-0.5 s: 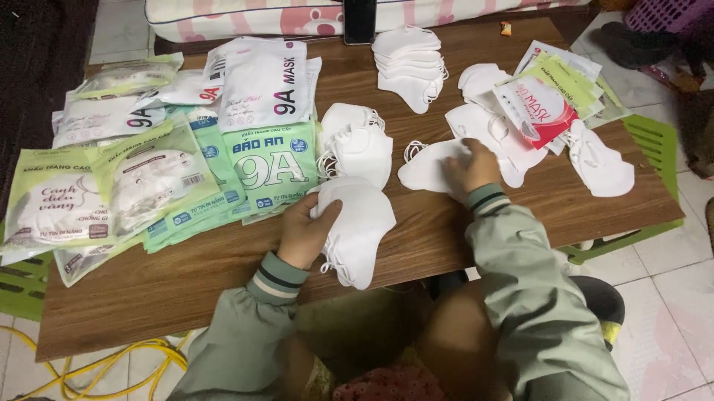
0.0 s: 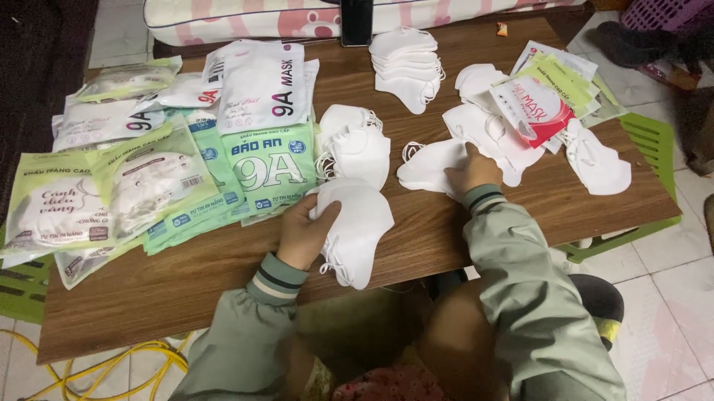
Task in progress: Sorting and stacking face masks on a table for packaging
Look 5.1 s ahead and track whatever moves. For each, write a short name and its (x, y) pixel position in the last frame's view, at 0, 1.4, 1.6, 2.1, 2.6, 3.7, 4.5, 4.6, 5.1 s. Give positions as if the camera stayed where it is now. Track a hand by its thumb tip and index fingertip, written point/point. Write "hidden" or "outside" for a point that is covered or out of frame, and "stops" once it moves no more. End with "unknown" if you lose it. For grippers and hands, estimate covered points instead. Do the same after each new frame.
stack of white folded face masks: (355, 228) (346, 230) (355, 237) (341, 238) (370, 229) (366, 204) (351, 215) (352, 213) (329, 235)
single white folded face mask: (437, 168) (396, 203) (359, 226) (341, 232) hidden hidden hidden hidden hidden
left hand: (337, 200)/(339, 198) (340, 202)/(338, 199) (340, 198)/(340, 196) (328, 212)/(314, 183) (353, 194)/(360, 205) (290, 189)/(287, 176) (335, 188)/(336, 198) (336, 189)/(335, 201) (290, 179)/(315, 201)
right hand: (450, 170)/(469, 146) (413, 175)/(413, 164) (373, 204)/(373, 193) (383, 246)/(355, 226) (381, 238)/(370, 212) (384, 211)/(381, 183) (354, 207)/(345, 172) (352, 206)/(348, 171) (341, 237)/(335, 187)

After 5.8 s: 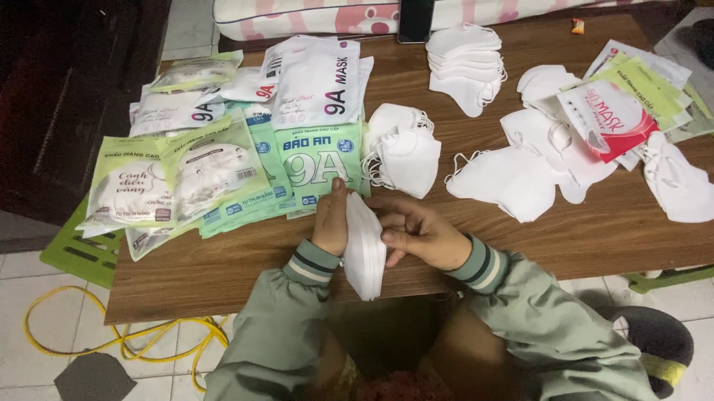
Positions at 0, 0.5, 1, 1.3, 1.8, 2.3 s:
right hand: (383, 238)/(367, 199) (381, 236)/(372, 221) (381, 231)/(370, 195) (386, 228)/(373, 221) stops

